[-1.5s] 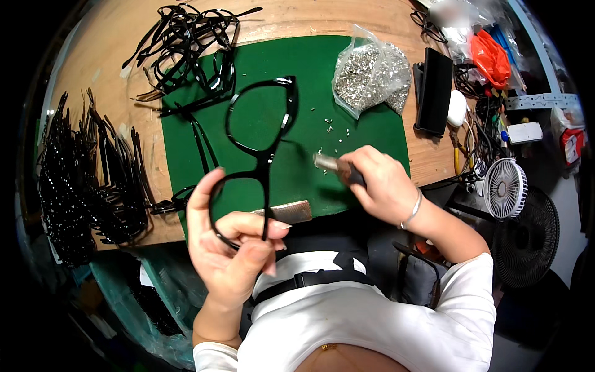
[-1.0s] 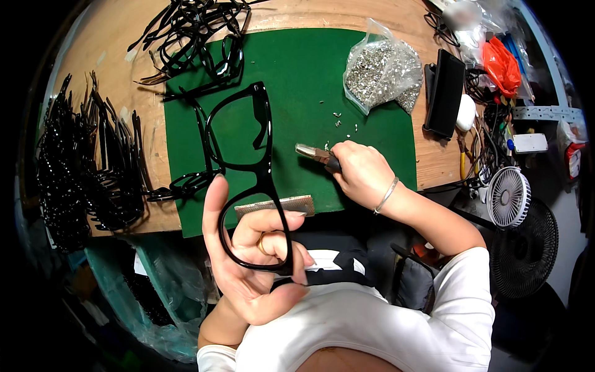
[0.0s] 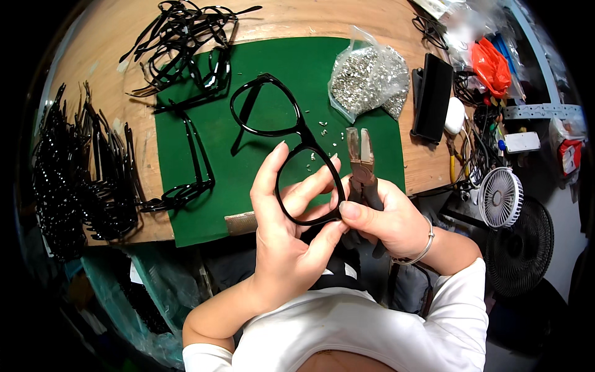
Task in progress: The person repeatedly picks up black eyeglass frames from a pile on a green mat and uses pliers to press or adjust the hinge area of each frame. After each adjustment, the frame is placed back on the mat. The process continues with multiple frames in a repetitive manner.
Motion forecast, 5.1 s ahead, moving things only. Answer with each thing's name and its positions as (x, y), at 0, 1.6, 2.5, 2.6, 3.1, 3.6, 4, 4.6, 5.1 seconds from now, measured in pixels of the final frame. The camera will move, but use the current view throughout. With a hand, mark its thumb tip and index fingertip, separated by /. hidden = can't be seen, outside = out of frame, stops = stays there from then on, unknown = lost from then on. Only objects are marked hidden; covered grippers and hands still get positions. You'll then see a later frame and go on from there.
metal pliers with dark handles: (363, 177) (339, 192) (333, 176) (336, 169) (334, 168) (341, 186) (323, 229) (321, 186) (322, 173)
black eyeglass frame: (304, 136) (295, 171) (298, 222) (298, 222) (297, 234) (286, 259) (286, 265) (293, 260) (190, 185)
left hand: (341, 219)/(280, 147) (314, 260)/(271, 177) (314, 239)/(292, 200) (316, 238)/(296, 199) (319, 254)/(302, 206) (299, 269)/(293, 220) (295, 273)/(298, 234) (299, 279)/(298, 229) (205, 191)/(189, 160)
right hand: (345, 207)/(338, 207) (334, 212)/(342, 195) (305, 198)/(312, 192) (304, 193)/(310, 193) (305, 201)/(310, 197) (327, 228)/(328, 219) (321, 251)/(331, 234) (320, 204)/(328, 187) (317, 192)/(324, 179)

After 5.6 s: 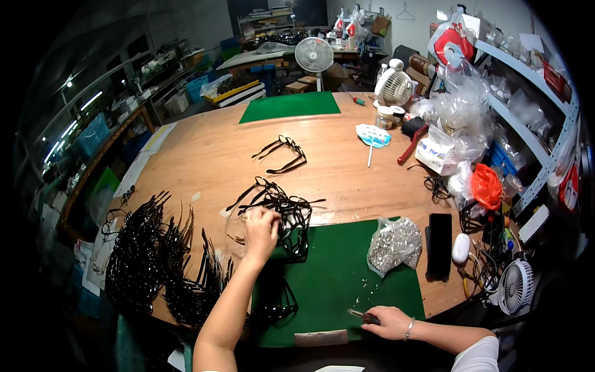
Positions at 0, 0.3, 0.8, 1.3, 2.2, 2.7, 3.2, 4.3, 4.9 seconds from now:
metal pliers with dark handles: (365, 317) (358, 324) (374, 304) (365, 309) (388, 296) (380, 320) (370, 338) (360, 306) (372, 298)
black eyeglass frame: (274, 212) (302, 186) (330, 300) (321, 294) (350, 285) (338, 289) (346, 292) (339, 344) (353, 331)
left hand: (277, 218)/(277, 215) (277, 198)/(285, 203) (345, 343)/(308, 303) (346, 342)/(300, 297) (373, 325)/(341, 290) (356, 340)/(324, 295) (354, 337)/(330, 295) (340, 347)/(342, 346) (362, 344)/(353, 318)
right hand: (362, 327)/(366, 317) (365, 331)/(364, 312) (375, 316)/(376, 307) (369, 319)/(370, 313) (372, 315)/(374, 313) (373, 336)/(371, 335) (366, 349)/(376, 344) (364, 314)/(366, 306) (358, 311)/(359, 314)

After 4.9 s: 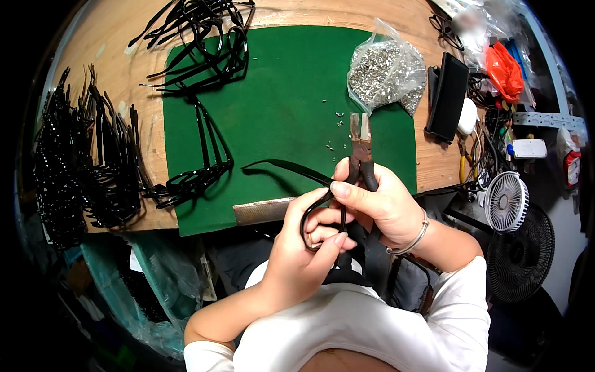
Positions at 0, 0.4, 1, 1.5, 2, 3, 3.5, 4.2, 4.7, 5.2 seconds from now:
metal pliers with dark handles: (362, 156) (361, 167) (347, 222) (335, 185) (329, 169) (342, 189) (335, 162) (362, 177) (395, 167) (356, 227)
black eyeglass frame: (328, 221) (312, 253) (309, 265) (319, 265) (205, 177) (206, 193) stops
black eyeglass frame: hidden hidden hidden hidden hidden (272, 138) (220, 183) (272, 141) (330, 117) (316, 139)
left hand: (340, 238)/(324, 189) (322, 263)/(315, 204) (317, 272)/(325, 229) (319, 284)/(326, 235) (217, 179)/(196, 139) (298, 260)/(213, 174) (303, 268)/(175, 194) (321, 216)/(250, 154) (362, 229)/(289, 121) (337, 234)/(282, 142)
right hand: (336, 180)/(336, 183) (342, 206)/(340, 207) (345, 242)/(359, 225) (335, 198)/(342, 181) (326, 189)/(335, 176) (352, 200)/(343, 168) (345, 175)/(347, 162) (325, 207)/(329, 196) (377, 207)/(365, 209) (355, 249)/(371, 232)

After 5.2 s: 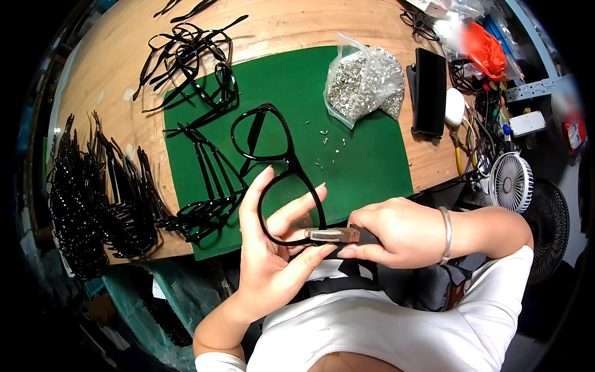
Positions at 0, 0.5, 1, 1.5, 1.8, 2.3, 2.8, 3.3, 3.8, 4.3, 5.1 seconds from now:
metal pliers with dark handles: (346, 235) (330, 194) (329, 168) (315, 148) (324, 154) (348, 163) (348, 234) (338, 223) (336, 184) stops
black eyeglass frame: (211, 221) (211, 221) (211, 221) (211, 221) (211, 221) (211, 221) (211, 221) (211, 221) (211, 221) (207, 231) (201, 247)
black eyeglass frame: (292, 164) (289, 156) (285, 263) (303, 253) (306, 234) (324, 221) (301, 269) (305, 266) (293, 265) (238, 219) (230, 245)
black eyeglass frame: (197, 210) (197, 210) (197, 210) (197, 210) (197, 210) (197, 210) (197, 210) (197, 210) (197, 210) (197, 210) (195, 235)
left hand: (323, 244)/(264, 171) (326, 245)/(265, 164) (306, 328)/(257, 244) (311, 263)/(307, 237) (320, 251)/(305, 210) (341, 242)/(325, 197) (311, 278)/(312, 236) (317, 269)/(315, 231) (308, 277)/(310, 225) (253, 223)/(229, 193) (260, 258)/(224, 227)
right hand: (345, 256)/(362, 238) (334, 206)/(331, 174) (340, 178)/(340, 168) (328, 162)/(330, 151) (325, 172)/(331, 164) (327, 190)/(331, 192) (348, 257)/(348, 241) (340, 239)/(354, 219) (336, 196)/(342, 183) stops

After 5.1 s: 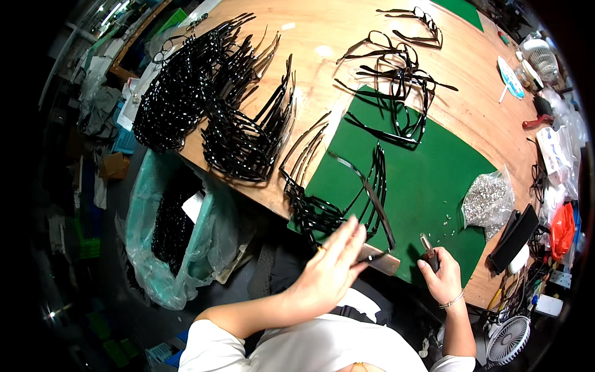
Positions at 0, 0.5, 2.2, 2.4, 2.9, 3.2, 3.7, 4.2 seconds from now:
metal pliers with dark handles: (430, 254) (427, 253) (445, 248) (442, 235) (434, 243) (434, 254) (436, 243) (409, 285)
black eyeglass frame: (330, 226) (330, 262) hidden hidden hidden hidden hidden hidden
black eyeglass frame: (349, 242) (329, 269) hidden hidden hidden hidden hidden hidden
black eyeglass frame: hidden hidden (379, 201) (386, 201) (410, 210) (404, 203) (421, 210) (413, 213)
black eyeglass frame: (318, 209) (322, 249) hidden hidden hidden hidden hidden hidden
left hand: (359, 268)/(361, 227) (316, 252)/(333, 237) (373, 255)/(362, 195) (383, 263)/(360, 191) (398, 272)/(396, 205) (402, 268)/(396, 207) (409, 276)/(401, 204) (397, 278)/(393, 205)
right hand: (421, 263)/(431, 258) (419, 262)/(429, 256) (441, 261)/(454, 242) (437, 247)/(445, 240) (427, 257)/(434, 248) (411, 263)/(414, 258) (417, 262)/(412, 263) (403, 303)/(402, 294)

